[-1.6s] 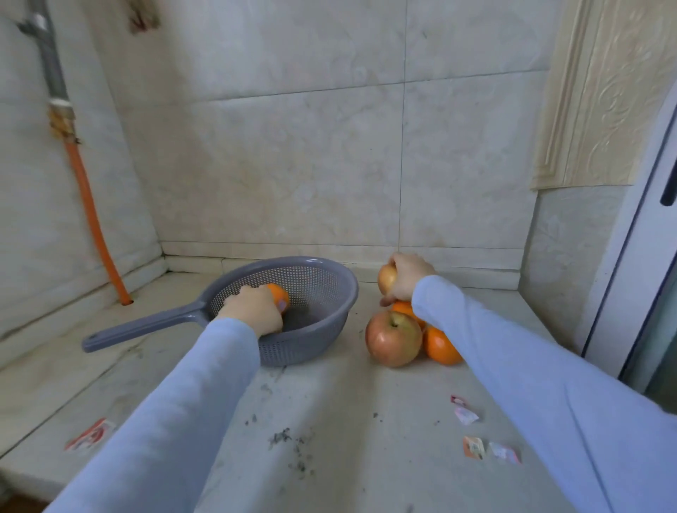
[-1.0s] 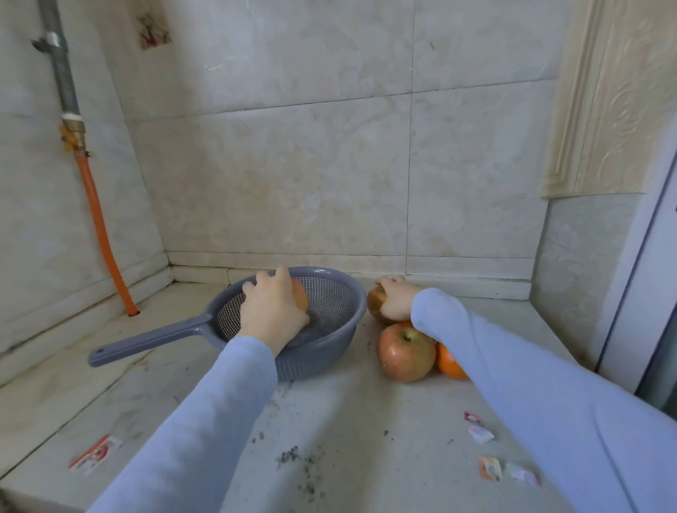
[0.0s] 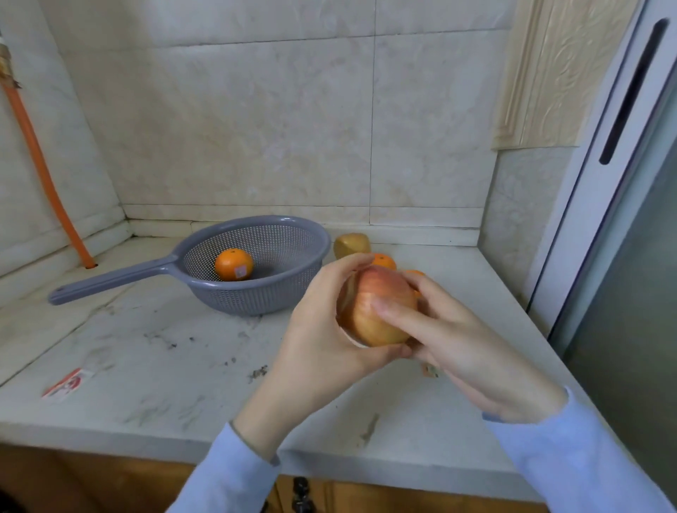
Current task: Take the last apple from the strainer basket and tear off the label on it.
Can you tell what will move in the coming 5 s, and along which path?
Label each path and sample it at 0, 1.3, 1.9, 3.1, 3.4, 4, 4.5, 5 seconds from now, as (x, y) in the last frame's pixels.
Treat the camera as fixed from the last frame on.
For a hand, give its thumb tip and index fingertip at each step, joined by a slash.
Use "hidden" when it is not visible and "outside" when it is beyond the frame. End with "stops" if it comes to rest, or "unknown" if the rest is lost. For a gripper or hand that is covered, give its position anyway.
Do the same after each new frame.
red apple: (378, 307) (376, 350) (376, 359) (378, 361) stops
purple sticker label: hidden (399, 340) (400, 350) (405, 359) (410, 360) (413, 361) (408, 356) (410, 355)
left hand: (413, 354)/(378, 260) (401, 362)/(365, 314) (403, 358)/(372, 325) (409, 365)/(375, 327) (414, 369)/(379, 327) (414, 364)/(380, 330) (408, 358)/(379, 331) (410, 357)/(377, 329)
right hand: (375, 307)/(368, 270) (409, 343)/(403, 321) (411, 350)/(403, 340) (415, 352)/(410, 348) (418, 346)/(409, 352) (425, 343)/(416, 350) (423, 344)/(417, 330) (421, 343)/(410, 350)

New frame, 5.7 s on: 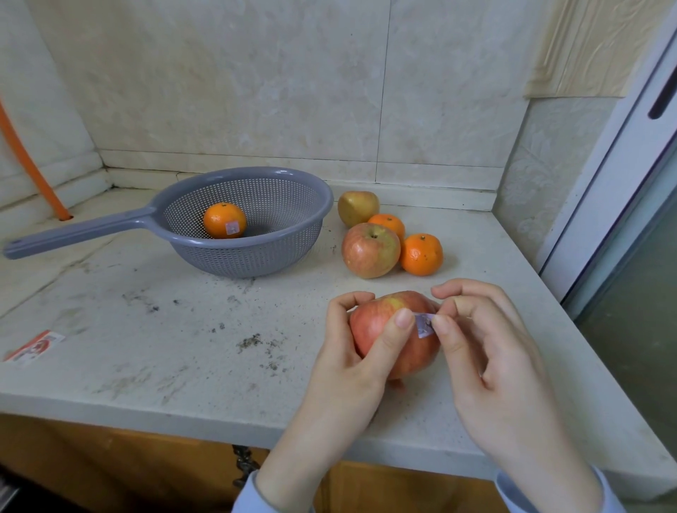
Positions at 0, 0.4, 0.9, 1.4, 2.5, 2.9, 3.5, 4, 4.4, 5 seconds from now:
purple sticker label: (424, 325) (421, 311) (432, 331) (424, 325) (418, 317) (429, 321) (433, 325) (436, 326) (435, 327) (446, 317)
left hand: (412, 323)/(388, 299) (407, 310)/(391, 309) (415, 322)/(395, 306) (410, 313)/(396, 315) (405, 303)/(400, 317) (410, 301)/(396, 318) (415, 317)/(399, 315) (415, 314)/(400, 315) (413, 313)/(399, 317) (394, 283)/(388, 309)
right hand: (444, 315)/(430, 325) (425, 322)/(431, 305) (436, 310)/(423, 316) (436, 310)/(426, 316) (426, 309)/(426, 292) (448, 318)/(425, 301) (448, 323)/(433, 324) (451, 324)/(436, 325) (453, 326)/(436, 326) (463, 318)/(438, 315)

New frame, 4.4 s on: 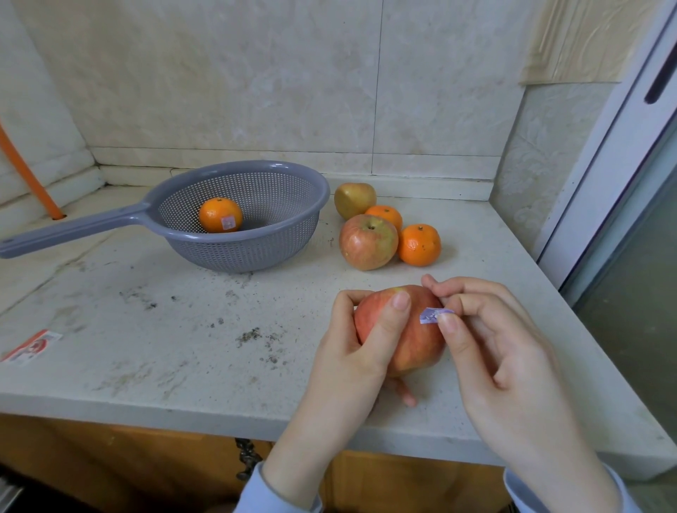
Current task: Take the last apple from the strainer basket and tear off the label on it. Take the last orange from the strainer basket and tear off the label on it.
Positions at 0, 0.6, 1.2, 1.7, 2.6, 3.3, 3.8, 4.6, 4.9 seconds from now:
red apple: (400, 330) (392, 321) (377, 313) (378, 312) (380, 314) (398, 252) (409, 165) (399, 189) (399, 197)
orange: (220, 216) (220, 216) (220, 216) (220, 216) (220, 216) (220, 216) hidden hidden (249, 170)
purple sticker label: (434, 315) (446, 305) (476, 311) (468, 312) (467, 315) stops
left hand: (412, 302)/(398, 307) (392, 272)/(387, 299) (376, 273)/(369, 292) (379, 284)/(371, 291) (385, 284)/(374, 292) (375, 205)/(387, 229) (278, 166)/(270, 175) (228, 223)/(224, 197) (263, 173)/(241, 159)
right hand: (452, 313)/(435, 314) (462, 305)/(437, 304) (480, 302)/(474, 325) (459, 314)/(473, 324) (458, 306)/(471, 275) (373, 306)/(371, 206) (379, 168)/(422, 147) (376, 208)/(400, 173) (383, 181)/(391, 178)

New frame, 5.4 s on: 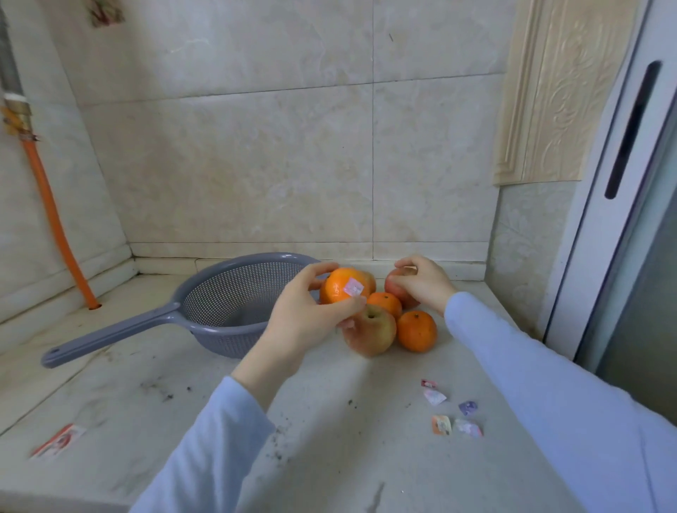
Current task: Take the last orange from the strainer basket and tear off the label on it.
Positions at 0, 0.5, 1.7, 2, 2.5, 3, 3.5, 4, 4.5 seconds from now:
orange: (345, 290) (379, 363) (392, 404) (392, 406) (393, 407) (393, 408) (393, 409) (401, 410) (404, 412)
pink sticker label: (353, 288) (394, 358) (404, 408) (404, 410) (407, 410) (408, 412) (409, 413) (413, 401) (417, 401)
left hand: (363, 299)/(344, 267) (411, 366)/(384, 340) (431, 427)/(401, 372) (431, 428)/(400, 375) (432, 435)/(400, 376) (432, 436)/(403, 377) (436, 439)/(404, 381) (449, 438)/(413, 385) (446, 434)/(420, 388)
right hand: (395, 278)/(394, 265) (394, 354)/(389, 347) (409, 408)/(411, 395) (411, 409)/(414, 400) (426, 405)/(425, 399) (424, 403)/(416, 399) (427, 405)/(419, 399) (434, 397)/(429, 393) (437, 395)/(434, 393)

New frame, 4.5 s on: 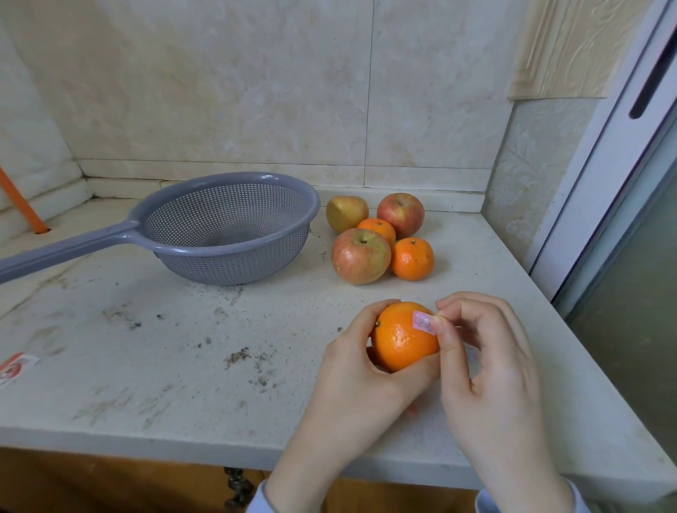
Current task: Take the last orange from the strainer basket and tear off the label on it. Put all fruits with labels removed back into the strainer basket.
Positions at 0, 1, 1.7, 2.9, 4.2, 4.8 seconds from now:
red-green apple: (361, 256) (361, 256) (361, 256) (361, 256) (367, 257) (328, 170)
orange: (405, 335) (411, 331) (413, 332) (383, 312) (324, 267) (214, 204)
pink sticker label: (424, 323) (436, 316) (433, 314) (458, 358) (454, 367) (454, 367)
left hand: (447, 358)/(420, 312) (455, 355)/(418, 305) (441, 341)/(429, 313) (406, 314)/(381, 289) (364, 266)/(330, 242) (239, 223)/(214, 176)
right hand: (443, 318)/(437, 317) (438, 307)/(434, 310) (454, 303)/(438, 301) (452, 354)/(452, 362) (363, 267)/(370, 233) (302, 193)/(331, 166)

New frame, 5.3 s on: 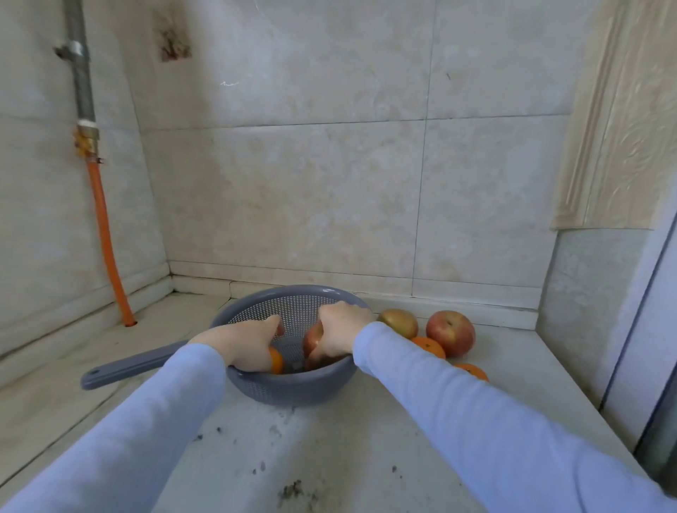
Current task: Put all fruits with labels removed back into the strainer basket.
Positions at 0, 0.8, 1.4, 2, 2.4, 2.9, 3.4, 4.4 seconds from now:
red apple: (451, 333) (451, 333) (451, 333) (451, 333) (451, 333) (445, 332) (430, 276) (304, 309)
yellow pear: (398, 325) (398, 325) (398, 325) (398, 325) (398, 325) (385, 293) (371, 257) (259, 328)
red-green apple: (323, 343) (340, 345) stops
orange: (426, 350) (436, 357) (325, 274) (284, 335) stops
orange: (469, 376) (468, 385) (362, 304) (309, 364) stops
left hand: (277, 364)/(280, 332) (421, 366)/(436, 331) (339, 280)/(322, 258) (296, 337)/(286, 328) (375, 299)/(375, 288) (402, 324)/(403, 309) (396, 267)/(365, 241) (268, 322)/(264, 304)
right hand: (307, 357)/(321, 334) (461, 403)/(459, 376) (347, 325)/(351, 284) (298, 352)/(297, 361) (430, 316)/(424, 283) (438, 347)/(425, 308) (407, 278)/(420, 244) (288, 320)/(291, 285)

